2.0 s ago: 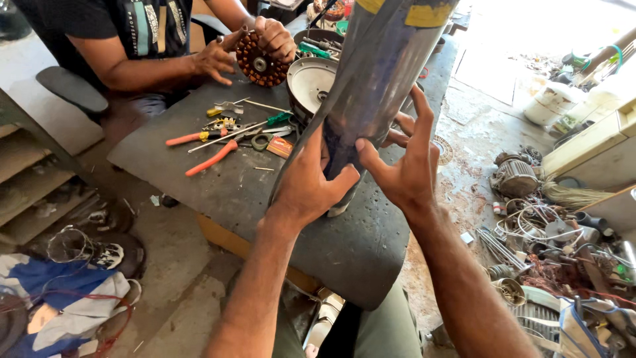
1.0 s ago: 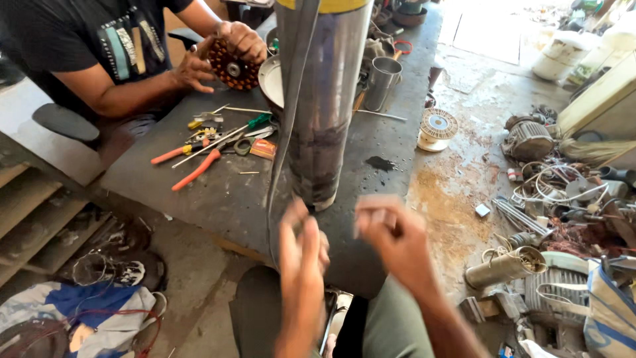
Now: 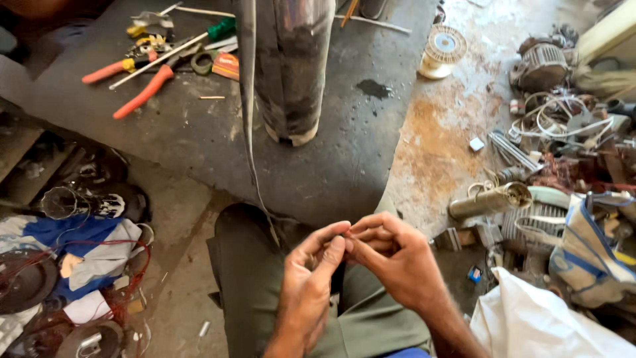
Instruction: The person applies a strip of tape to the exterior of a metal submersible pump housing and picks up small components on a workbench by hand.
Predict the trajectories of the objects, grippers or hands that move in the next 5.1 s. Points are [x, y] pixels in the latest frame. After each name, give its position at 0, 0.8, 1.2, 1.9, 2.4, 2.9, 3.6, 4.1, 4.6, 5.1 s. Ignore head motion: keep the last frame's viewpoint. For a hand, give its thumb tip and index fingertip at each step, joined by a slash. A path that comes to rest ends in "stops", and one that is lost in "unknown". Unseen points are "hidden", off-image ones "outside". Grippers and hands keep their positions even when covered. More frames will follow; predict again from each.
metal submersible pump housing: [293, 40] [293, 40] [293, 40] [293, 40] outside outside outside [295, 4] stops
small dark piece of tape: [349, 235] hidden hidden hidden hidden hidden hidden hidden [336, 246] [326, 257]
left hand: [338, 243]/[347, 230] [316, 252]/[316, 249] [319, 282]/[312, 274] [143, 160]/[154, 147] [265, 61]/outside outside [212, 188]/[214, 182] [280, 265]/[294, 246] [319, 253]/[338, 228] [309, 248]/[318, 249]
right hand: [354, 245]/[356, 233] [386, 171]/[389, 158] [398, 91]/[429, 77] [422, 174]/[427, 149] [256, 113]/[352, 19] [291, 101]/outside [286, 55]/outside [296, 258]/[297, 244] [348, 247]/[338, 250] [335, 268]/[338, 244]

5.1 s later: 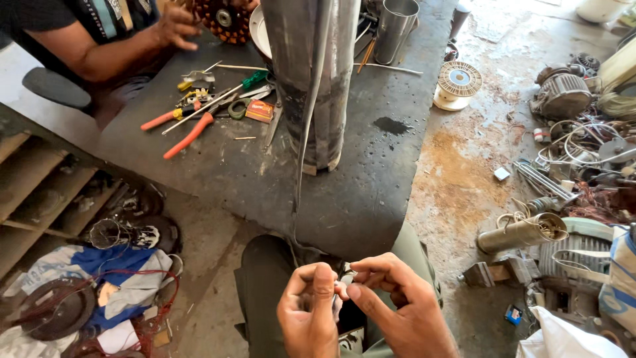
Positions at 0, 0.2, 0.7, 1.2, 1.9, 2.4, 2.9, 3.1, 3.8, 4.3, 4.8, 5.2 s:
small dark piece of tape: [345, 279] [349, 278] [348, 275] [354, 282] [351, 251] [348, 227] [293, 96] [289, 96] hidden hidden hidden hidden
left hand: [328, 270]/[336, 271] [335, 274]/[344, 269] [337, 277]/[342, 275] [325, 272]/[332, 274] [311, 265]/[312, 256] [272, 248]/[274, 234] [285, 116]/[248, 56] [275, 107]/[261, 40] [272, 95]/[271, 44] [279, 93]/[265, 40] [265, 100]/[263, 44] [277, 103]/[260, 46]
right hand: [354, 291]/[356, 267] [351, 291]/[354, 263] [354, 287]/[356, 269] [367, 275]/[367, 268] [377, 271]/[375, 269] [356, 235]/[356, 222] [293, 105]/[301, 96] [291, 104]/[301, 97] [291, 98]/[364, 53] [291, 98]/[355, 42] [291, 94]/[355, 48] [297, 94]/[353, 46]

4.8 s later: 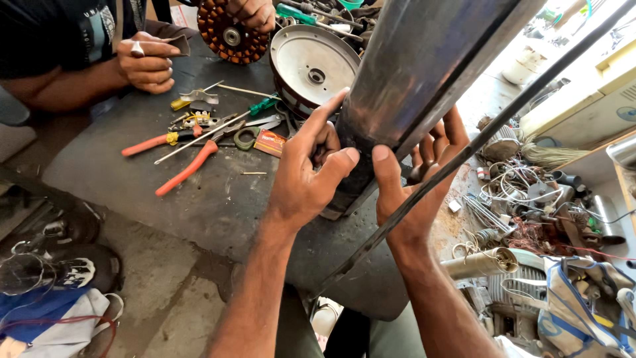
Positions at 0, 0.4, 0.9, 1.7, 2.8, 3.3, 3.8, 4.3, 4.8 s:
left hand: [351, 156]/[346, 93] [366, 160]/[339, 94] [368, 159]/[341, 91] [359, 155]/[340, 95] [376, 147]/[346, 90] [348, 128]/[343, 93] [344, 113]/[346, 94] [334, 97]/[346, 89] [278, 324]/[298, 304]
right hand: [382, 152]/[447, 111] [394, 154]/[443, 109] [412, 153]/[446, 106] [391, 160]/[442, 107] [376, 162]/[442, 105] [376, 171]/[434, 111] [378, 177]/[433, 110] [377, 172]/[433, 108] [340, 347]/[338, 341]

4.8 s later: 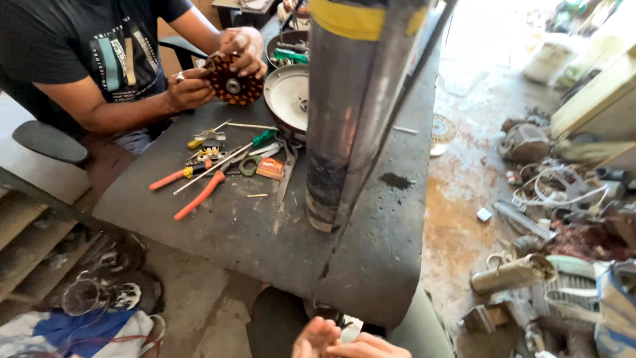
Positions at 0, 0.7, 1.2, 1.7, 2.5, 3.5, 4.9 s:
left hand: [295, 329]/[314, 310] [379, 343]/[372, 331] [367, 328]/[362, 322] [327, 317]/[327, 318] [337, 162]/[329, 148] [340, 154]/[319, 150] [327, 226]/[320, 224]
right hand: [346, 347]/[343, 340] [391, 351]/[388, 335] [393, 326]/[394, 312] [420, 250]/[415, 238] [395, 292]/[392, 280] [382, 283]/[380, 270] [429, 200]/[437, 188]

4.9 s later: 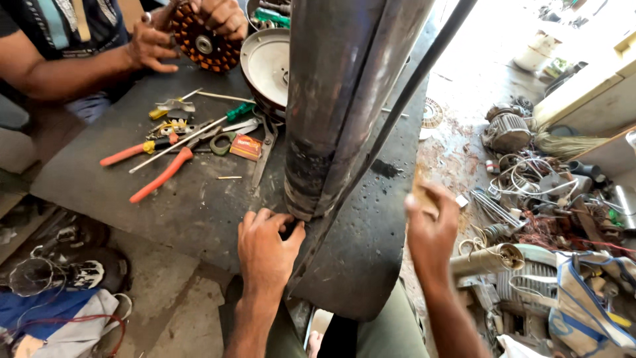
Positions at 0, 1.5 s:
left hand: [300, 223]/[292, 221] [315, 328]/[316, 320]
right hand: [410, 199]/[420, 186] [344, 331]/[347, 330]

